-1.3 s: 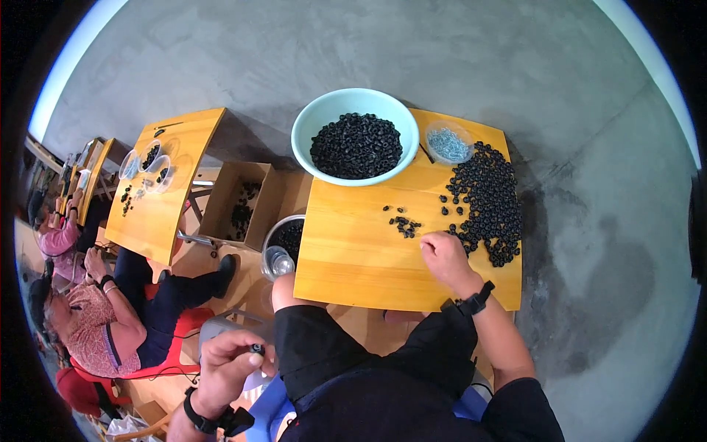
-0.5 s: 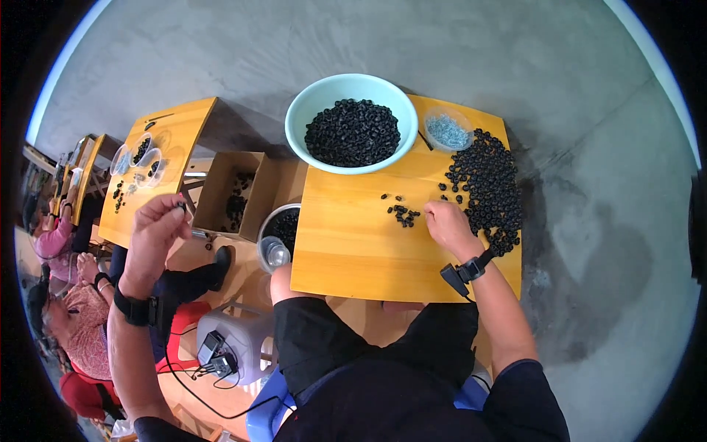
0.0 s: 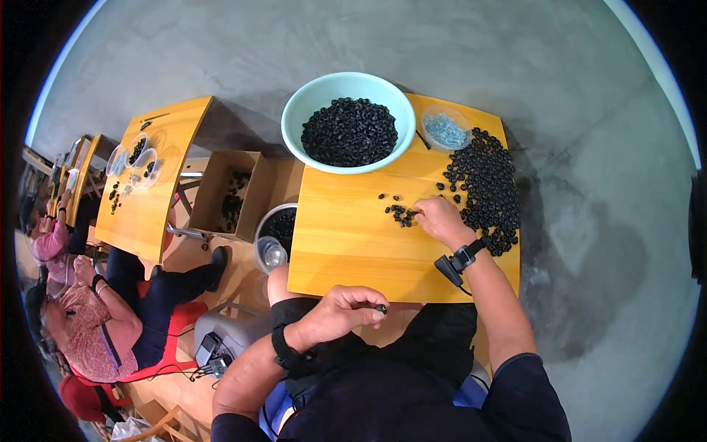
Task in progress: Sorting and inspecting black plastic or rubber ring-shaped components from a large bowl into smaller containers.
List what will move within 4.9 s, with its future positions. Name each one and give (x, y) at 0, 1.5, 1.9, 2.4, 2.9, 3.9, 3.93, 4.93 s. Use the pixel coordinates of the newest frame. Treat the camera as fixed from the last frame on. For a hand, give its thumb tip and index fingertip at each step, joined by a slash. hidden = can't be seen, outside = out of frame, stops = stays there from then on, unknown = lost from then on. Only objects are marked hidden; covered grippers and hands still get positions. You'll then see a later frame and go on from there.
black plastic oval shell: (381, 308) (375, 286) (374, 290) (373, 289) (374, 289) (384, 306) (384, 307) (396, 312)
small black plastic cap: (413, 213) (390, 281) (381, 288) (376, 292) (378, 290) hidden hidden hidden
left hand: (379, 315)/(388, 310) (373, 297)/(379, 281) (375, 301)/(383, 286) (376, 297)/(381, 287) (377, 298)/(382, 286) (392, 314)/(394, 312) (392, 314)/(395, 312) (400, 322)/(406, 315)
right hand: (421, 217)/(419, 211) (399, 285)/(390, 276) (391, 291)/(383, 284) (387, 291)/(378, 288) (385, 288)/(383, 289) (399, 301)/(392, 303) (399, 301)/(391, 303) (403, 310)/(397, 327)

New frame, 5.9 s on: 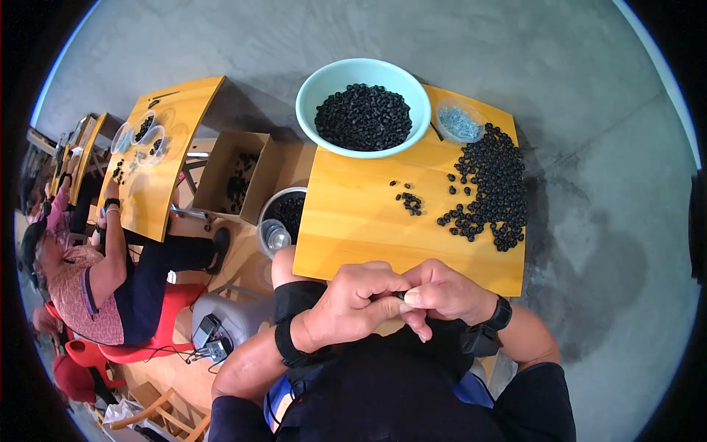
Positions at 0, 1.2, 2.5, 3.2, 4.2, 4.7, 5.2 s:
black plastic oval shell: hidden hidden hidden hidden hidden (360, 117) (377, 211)
left hand: (410, 306)/(412, 296) (412, 309)/(416, 297) (358, 236)/(356, 228) (354, 231)/(350, 231) (357, 232)/(352, 235) (358, 231)/(352, 234) (353, 227)/(351, 222)
right hand: (406, 296)/(402, 316) (404, 304)/(401, 323) (437, 201)/(439, 202) (409, 175)/(406, 172) (363, 123)/(359, 122) (361, 123)/(364, 118) (380, 216)/(376, 206)

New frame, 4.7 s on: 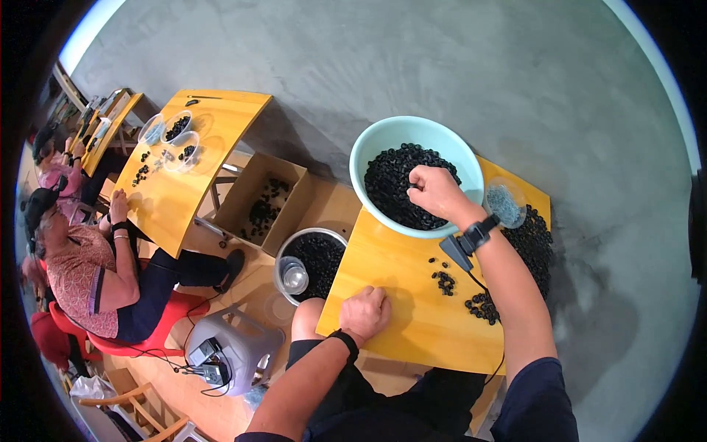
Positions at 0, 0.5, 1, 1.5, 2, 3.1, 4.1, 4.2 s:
black plastic oval shell: (414, 186) (419, 294) (390, 354) (390, 348) (382, 350) (411, 364) (398, 405) (398, 405)
left hand: (387, 298)/(381, 300) (384, 294)/(382, 288) (390, 358)/(394, 356) (388, 352)/(392, 353) (382, 353)/(384, 353) (407, 373)/(416, 360) (393, 409)/(402, 405) (392, 409)/(401, 405)
right hand: (414, 192)/(418, 187) (421, 299)/(420, 290) (393, 363)/(391, 353) (414, 338)/(411, 330) (453, 265)/(448, 254) (448, 366)/(448, 363) (416, 406)/(417, 396) (422, 399)/(423, 389)

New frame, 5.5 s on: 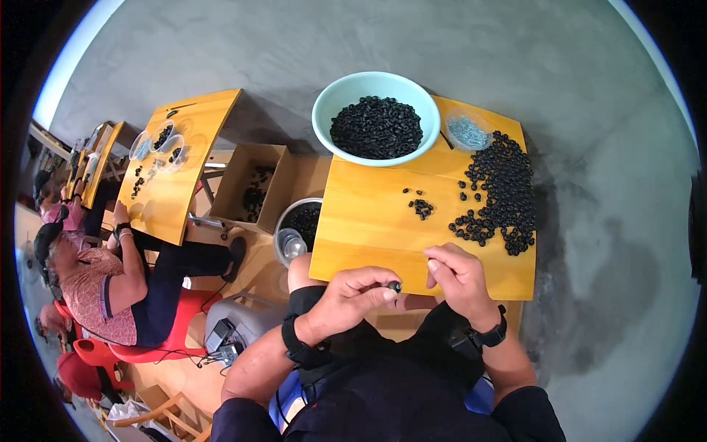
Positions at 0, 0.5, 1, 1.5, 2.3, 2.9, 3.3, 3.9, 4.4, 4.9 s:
black plastic oval shell: (394, 286) (389, 299) (392, 300) (393, 299) (393, 299) (391, 296) (389, 297) (390, 293) (395, 294) (401, 304)
small black plastic cap: hidden (412, 294) (407, 294) (405, 294) (397, 302) (397, 298) (394, 297) hidden hidden hidden
left hand: (391, 295)/(400, 286) (385, 307)/(395, 298) (387, 307)/(399, 298) (388, 305)/(401, 299) (392, 308)/(402, 298) (389, 307)/(398, 296) (391, 306)/(395, 296) (391, 303)/(394, 291) (398, 303)/(399, 294) (405, 313)/(409, 303)
right hand: (434, 262)/(426, 255) (419, 295)/(408, 286) (415, 296)/(405, 290) (414, 297)/(408, 288) (407, 302)/(399, 295) (405, 300)/(398, 293) (407, 295)/(396, 291) (402, 294)/(397, 292) (406, 295)/(402, 295) (410, 304)/(406, 304)

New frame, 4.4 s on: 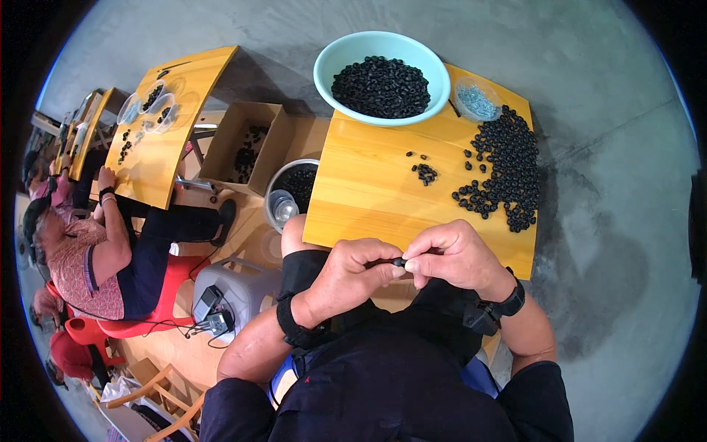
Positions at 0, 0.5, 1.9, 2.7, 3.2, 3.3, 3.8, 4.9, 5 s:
black plastic oval shell: (399, 262) (405, 273) (417, 314) (415, 295) (412, 298) (408, 299) (416, 309) (427, 283) (424, 282)
left hand: (401, 272)/(403, 262) (408, 283)/(413, 273) (425, 327)/(427, 317) (421, 307)/(427, 297) (422, 309)/(424, 303) (417, 313)/(417, 306) (426, 325)/(428, 312) (430, 296)/(439, 281) (429, 295)/(438, 280)
right hand: (411, 264)/(407, 263) (415, 274)/(409, 274) (421, 317)/(421, 332) (415, 293)/(412, 314) (412, 300)/(413, 320) (410, 303)/(414, 323) (417, 311)/(423, 334) (435, 272)/(429, 288) (436, 274)/(432, 278)

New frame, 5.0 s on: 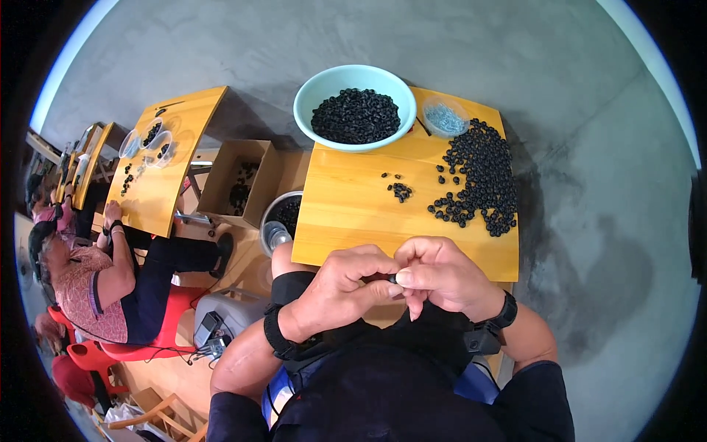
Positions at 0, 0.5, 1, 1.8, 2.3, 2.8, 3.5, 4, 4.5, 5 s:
black plastic oval shell: (392, 278) (390, 271) (394, 282) (406, 295) hidden hidden hidden (423, 216) hidden hidden
left hand: (399, 290)/(405, 276) (393, 280)/(396, 273) (400, 291)/(400, 284) (409, 305)/(414, 299) (403, 324)/(403, 317) (400, 317)/(405, 311) (378, 312)/(385, 299) (337, 261)/(331, 239) (347, 251)/(340, 229) (344, 252)/(338, 229)
right hand: (401, 269)/(399, 274) (399, 267)/(396, 269) (403, 282)/(402, 280) (410, 298)/(403, 311) (404, 315)/(406, 332) (398, 308)/(400, 323) (370, 307)/(390, 323) (423, 222)/(430, 222) (421, 218)/(425, 210) (388, 236)/(396, 235)

